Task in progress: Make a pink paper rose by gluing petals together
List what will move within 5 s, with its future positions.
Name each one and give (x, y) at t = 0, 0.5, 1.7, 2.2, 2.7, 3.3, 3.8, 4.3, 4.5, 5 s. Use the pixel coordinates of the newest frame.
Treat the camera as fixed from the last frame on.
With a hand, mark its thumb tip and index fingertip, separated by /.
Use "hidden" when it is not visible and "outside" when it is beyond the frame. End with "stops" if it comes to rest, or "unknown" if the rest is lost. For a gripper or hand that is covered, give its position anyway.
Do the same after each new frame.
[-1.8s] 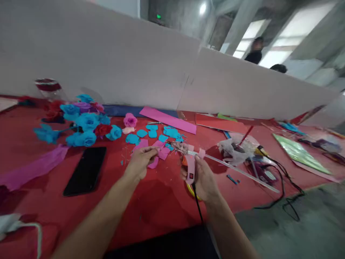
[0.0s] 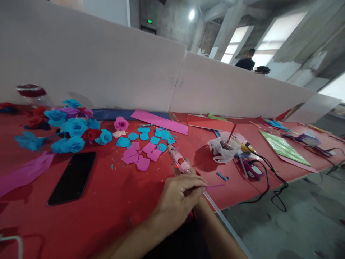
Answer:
pink hot glue gun: (183, 164) (181, 152) (168, 154) (169, 154) (169, 153) (174, 149) (176, 150) (191, 149) stops
thin pink paper-wrapped stem: (212, 186) (159, 154) (144, 149) (144, 149) (145, 149) (145, 148) (146, 147) (144, 145) (144, 145) (146, 147)
left hand: (205, 187)/(214, 185) (165, 157)/(167, 155) (145, 149)/(145, 152) (145, 149)/(146, 152) (145, 150)/(146, 152) (145, 149)/(143, 151) (146, 149)/(144, 151) (143, 149)/(141, 149) (143, 149)/(142, 150) (147, 150)/(147, 151)
right hand: (173, 175)/(176, 166) (175, 156)/(174, 161) (164, 159)/(165, 163) unknown

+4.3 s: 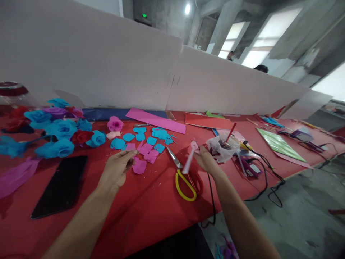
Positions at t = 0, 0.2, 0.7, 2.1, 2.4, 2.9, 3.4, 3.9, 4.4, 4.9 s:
thin pink paper-wrapped stem: (140, 147) (140, 147) (142, 150) (146, 153) (146, 153) (144, 153) (143, 154) (146, 153) (146, 156) (143, 154)
left hand: (139, 151)/(137, 152) (139, 151)/(138, 152) (143, 153)/(143, 154) (146, 154)/(147, 154) (147, 155)/(148, 153) (146, 155)/(146, 152) (144, 155)/(144, 153) (148, 156)/(151, 153) (149, 158)/(150, 155) (143, 154)/(143, 151)

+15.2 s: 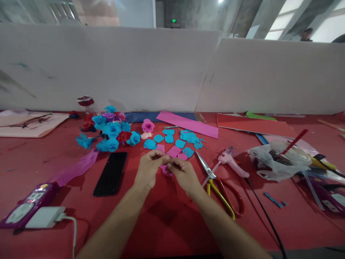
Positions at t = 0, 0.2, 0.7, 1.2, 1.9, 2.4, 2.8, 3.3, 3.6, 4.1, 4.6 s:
thin pink paper-wrapped stem: (168, 160) (169, 159) (168, 159) (167, 160) (169, 159) (169, 159) (170, 159) (173, 161) (169, 158) (169, 157) (168, 152)
left hand: (170, 157)/(165, 158) (170, 158)/(167, 157) (171, 157)/(171, 157) (169, 156)/(165, 155) (168, 156)/(166, 155) (169, 157)/(166, 155) (170, 160)/(167, 158) (172, 164)/(171, 162) (171, 161)/(167, 159) (171, 157)/(167, 158) (169, 155)/(169, 156)
right hand: (167, 164)/(165, 167) (168, 163)/(167, 168) (168, 165)/(166, 168) (167, 164)/(164, 163) (168, 165)/(166, 161) (168, 164)/(165, 160) (168, 163)/(164, 160) (168, 164)/(165, 160) (169, 164)/(167, 158) (171, 163)/(167, 160) (172, 161)/(170, 159)

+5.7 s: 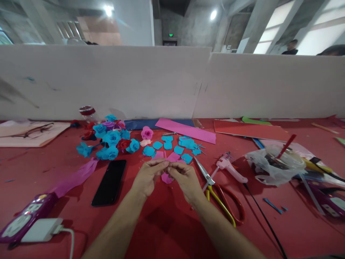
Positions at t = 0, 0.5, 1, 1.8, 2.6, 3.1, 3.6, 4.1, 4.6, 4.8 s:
thin pink paper-wrapped stem: (166, 159) (167, 162) (166, 158) (165, 159) (167, 158) (172, 157) (192, 149) (182, 153) stops
left hand: (169, 163)/(169, 162) (169, 164)/(165, 164) (168, 162)/(168, 162) (169, 165)/(167, 163) (166, 160)/(167, 159) (161, 157)/(160, 156) (154, 163)/(154, 162) (154, 162)/(155, 162) (156, 163)/(156, 164) (151, 164)/(157, 164)
right hand: (168, 168)/(164, 167) (167, 168)/(163, 168) (169, 167)/(167, 168) (167, 169)/(164, 170) (169, 166)/(167, 165) (174, 162)/(172, 164) (192, 155)/(192, 157) (184, 159)/(183, 160) stops

